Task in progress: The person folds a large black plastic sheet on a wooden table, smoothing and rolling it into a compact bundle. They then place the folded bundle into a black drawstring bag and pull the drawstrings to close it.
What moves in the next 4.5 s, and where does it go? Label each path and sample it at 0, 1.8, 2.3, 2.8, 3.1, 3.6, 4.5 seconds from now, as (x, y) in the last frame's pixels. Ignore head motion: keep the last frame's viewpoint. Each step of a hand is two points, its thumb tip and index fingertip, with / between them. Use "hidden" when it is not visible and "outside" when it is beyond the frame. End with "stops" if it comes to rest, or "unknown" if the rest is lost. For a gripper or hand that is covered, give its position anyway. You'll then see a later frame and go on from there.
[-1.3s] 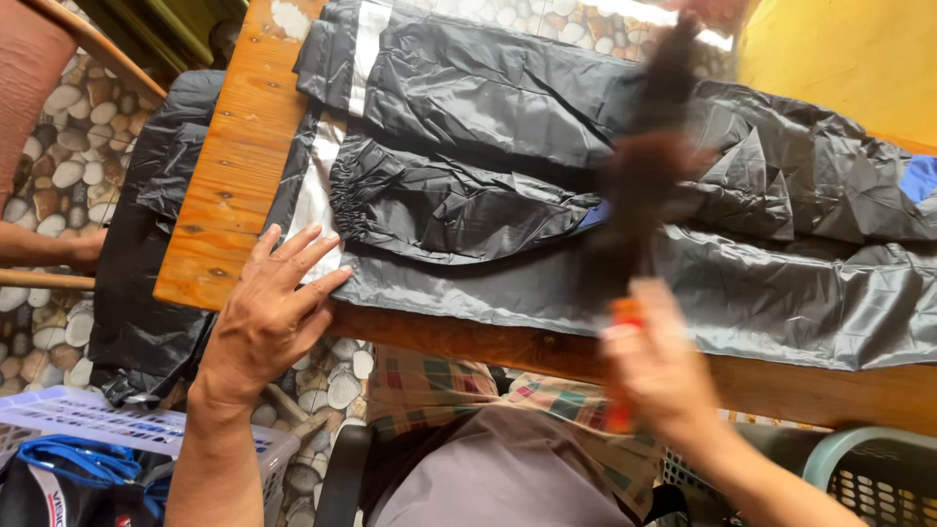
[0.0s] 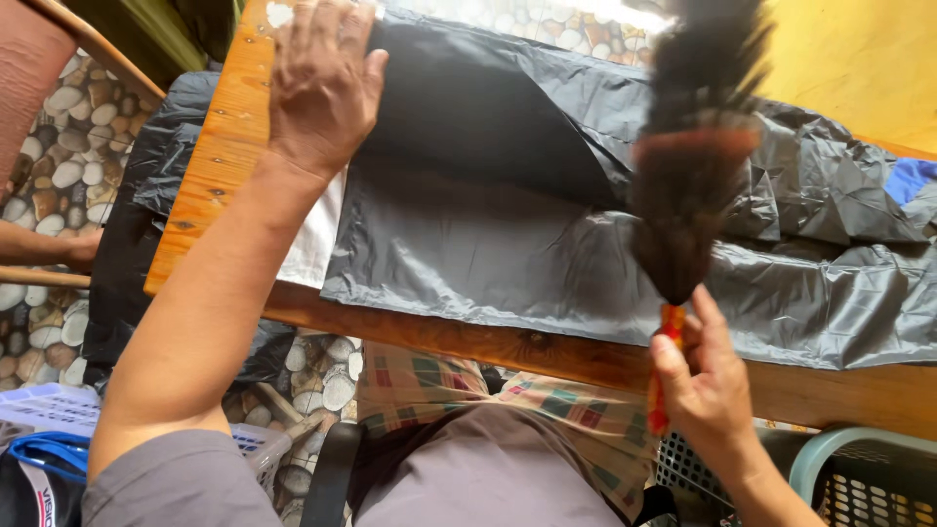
black raincoat with reflective stripe: (630, 205) (604, 216) (654, 217) (667, 177) (659, 183) (651, 180) (645, 186)
feather duster with orange handle: (691, 183) outside stops
left hand: (381, 53)/(366, 2) (299, 302)/(334, 252) (324, 283)/(344, 271) (348, 58)/(345, 22) (460, 82)/(430, 21) (439, 90)/(417, 61) (488, 112)/(465, 71)
right hand: (661, 346)/(698, 287) outside (915, 364)/(891, 334) outside (827, 189)/(850, 150) (794, 165)/(817, 170) (654, 170)/(668, 124)

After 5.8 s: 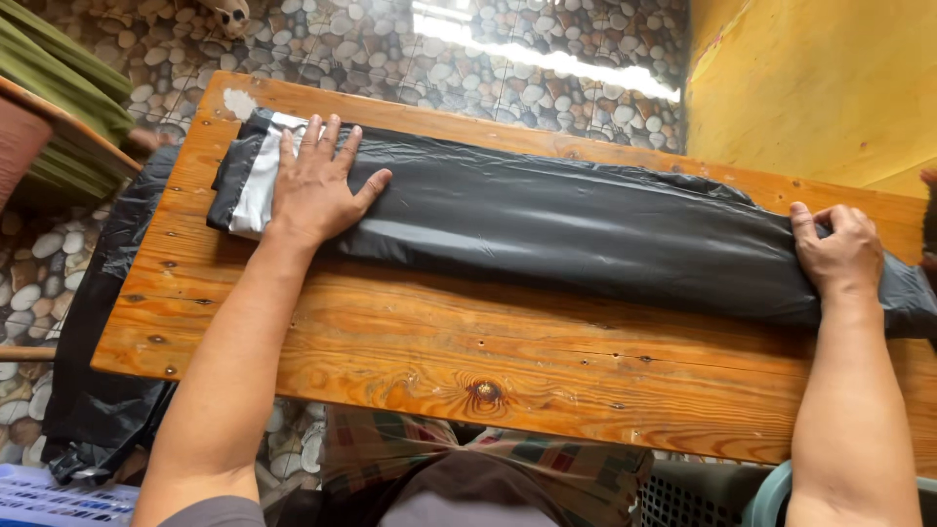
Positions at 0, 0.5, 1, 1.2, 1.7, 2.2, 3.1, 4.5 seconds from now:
black raincoat with reflective stripe: (593, 222) (568, 228) (553, 225) (553, 220) (555, 247) (537, 250) (523, 246) (547, 248)
left hand: (391, 175)/(359, 129) (383, 178)/(354, 133) (383, 181)/(354, 136) (382, 181)/(353, 136) (551, 192)/(546, 155) (683, 234)/(667, 211) (654, 225)/(641, 204) (400, 205)/(380, 157)
right hand: (798, 206)/(817, 225) (935, 237)/(927, 230) (928, 216)/(917, 202) (768, 236)/(779, 200) (755, 245)/(769, 237) (757, 237)/(774, 236) (703, 241)/(713, 202) (764, 262)/(776, 243)

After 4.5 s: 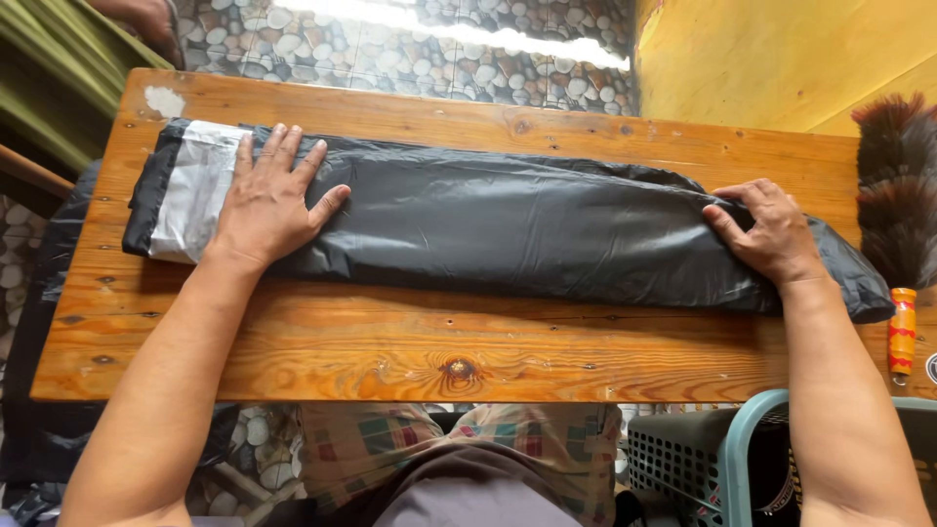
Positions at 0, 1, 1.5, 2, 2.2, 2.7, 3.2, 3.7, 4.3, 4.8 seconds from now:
black raincoat with reflective stripe: (505, 222) (494, 215) (490, 217) (489, 223) (489, 217) (482, 218) (482, 218) (513, 220) (478, 220) (490, 218)
feather duster with orange handle: (899, 227) hidden hidden (784, 339) (510, 209) (261, 286) (840, 272) outside (895, 194) (895, 194)
left hand: (345, 192)/(319, 144) (263, 195)/(225, 148) (166, 214)/(139, 203) (138, 210)/(132, 216) (143, 220)/(135, 213) (201, 208)/(175, 177) (333, 215)/(313, 183) (435, 197)/(413, 151) (530, 174)/(517, 153) (511, 174)/(492, 152)

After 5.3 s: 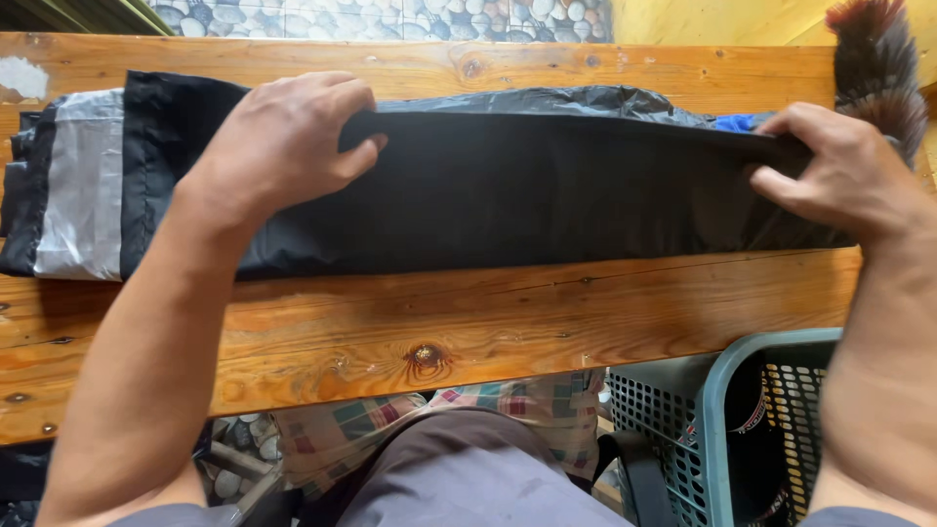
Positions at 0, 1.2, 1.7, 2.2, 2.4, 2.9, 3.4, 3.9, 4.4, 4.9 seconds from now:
black raincoat with reflective stripe: (439, 183) (453, 165) (442, 174) (434, 174) (443, 170) (442, 173) (436, 171) (449, 164) (454, 164) (445, 161)
feather duster with orange handle: (883, 105) (883, 105) (874, 145) (798, 206) (528, 183) (183, 328) (723, 221) (775, 213) (829, 210) (825, 204)
left hand: (379, 146)/(360, 117) (333, 312)/(372, 226) (373, 362)/(358, 293) (315, 347)/(274, 290) (316, 345)/(278, 296) (293, 336)/(259, 338) (302, 328)/(273, 298) (377, 94)/(364, 52) (409, 50)/(390, 0) (399, 13)/(386, 9)
right hand: (761, 174)/(761, 140) (733, 275)/(733, 195) (848, 255)/(892, 225) (802, 245)/(800, 237) (578, 292)/(587, 256) (431, 397)/(414, 328) (666, 340)/(689, 292) (672, 345)/(698, 303) (748, 349)/(766, 314) (747, 340)/(764, 308)

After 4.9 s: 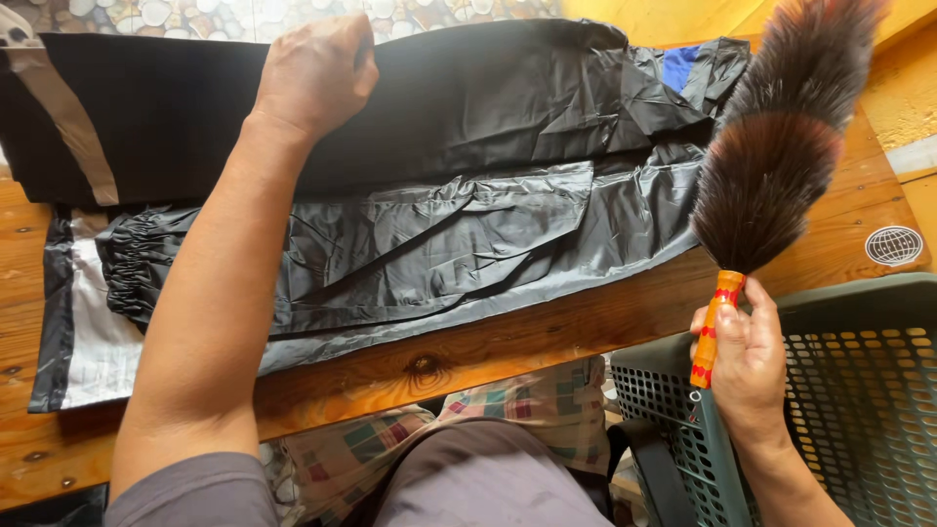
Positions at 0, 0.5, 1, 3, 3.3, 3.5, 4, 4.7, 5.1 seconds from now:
black raincoat with reflective stripe: (425, 183) (412, 184) (420, 190) (420, 199) (419, 200) (414, 198) (421, 174) (447, 202) (431, 198)
feather duster with orange handle: (764, 176) (817, 165) (629, 176) (827, 117) (810, 119) (810, 119) (810, 119) hidden hidden
left hand: (365, 55)/(352, 53) (390, 248)/(400, 232) (354, 297)/(333, 229) (215, 293)/(232, 267) (191, 264)/(208, 245) (163, 209)/(172, 191) (145, 71)/(98, 55) (232, 71)/(215, 80) (203, 118)/(186, 68)
right hand: (726, 311)/(739, 280) (758, 307)/(779, 270) (628, 305)/(640, 264) (834, 191)/(851, 182) (679, 243)/(695, 177) (662, 242)/(632, 202) (630, 41)/outside (554, 62)/(569, 50) (554, 67)/(570, 13)

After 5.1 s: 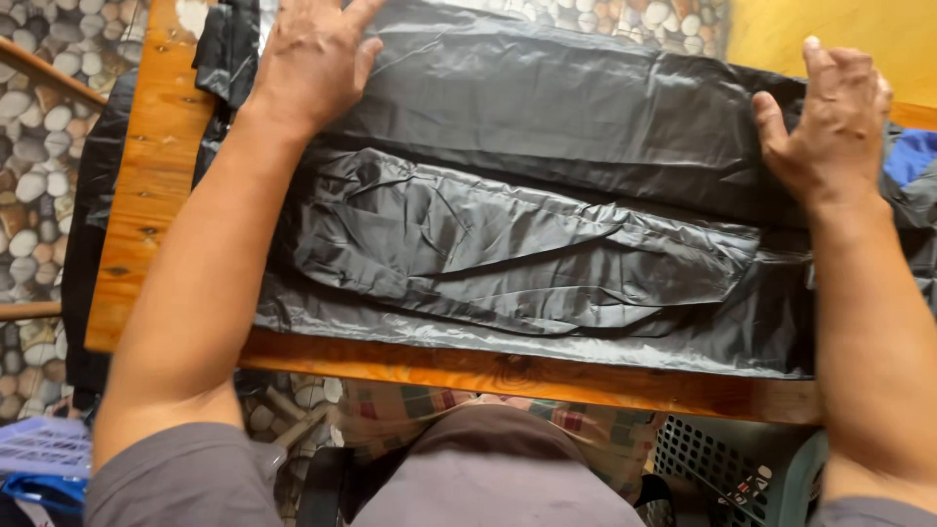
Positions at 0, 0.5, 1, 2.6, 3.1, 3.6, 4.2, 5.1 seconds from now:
black raincoat with reflective stripe: (564, 198) (580, 217) (600, 233) (567, 227) (564, 237) (616, 159) (590, 173) (567, 189)
left hand: (375, 46)/outside (285, 276)/(336, 217) (291, 217)/(308, 180) (277, 347)/(290, 300) (244, 302)/(254, 283) (361, 68)/(326, 45) (339, 64)/(303, 54) (668, 128)/(633, 114)
right hand: (761, 100)/(812, 43) (685, 354)/(690, 273) (666, 340)/(682, 261) (787, 372)/(767, 319) unknown

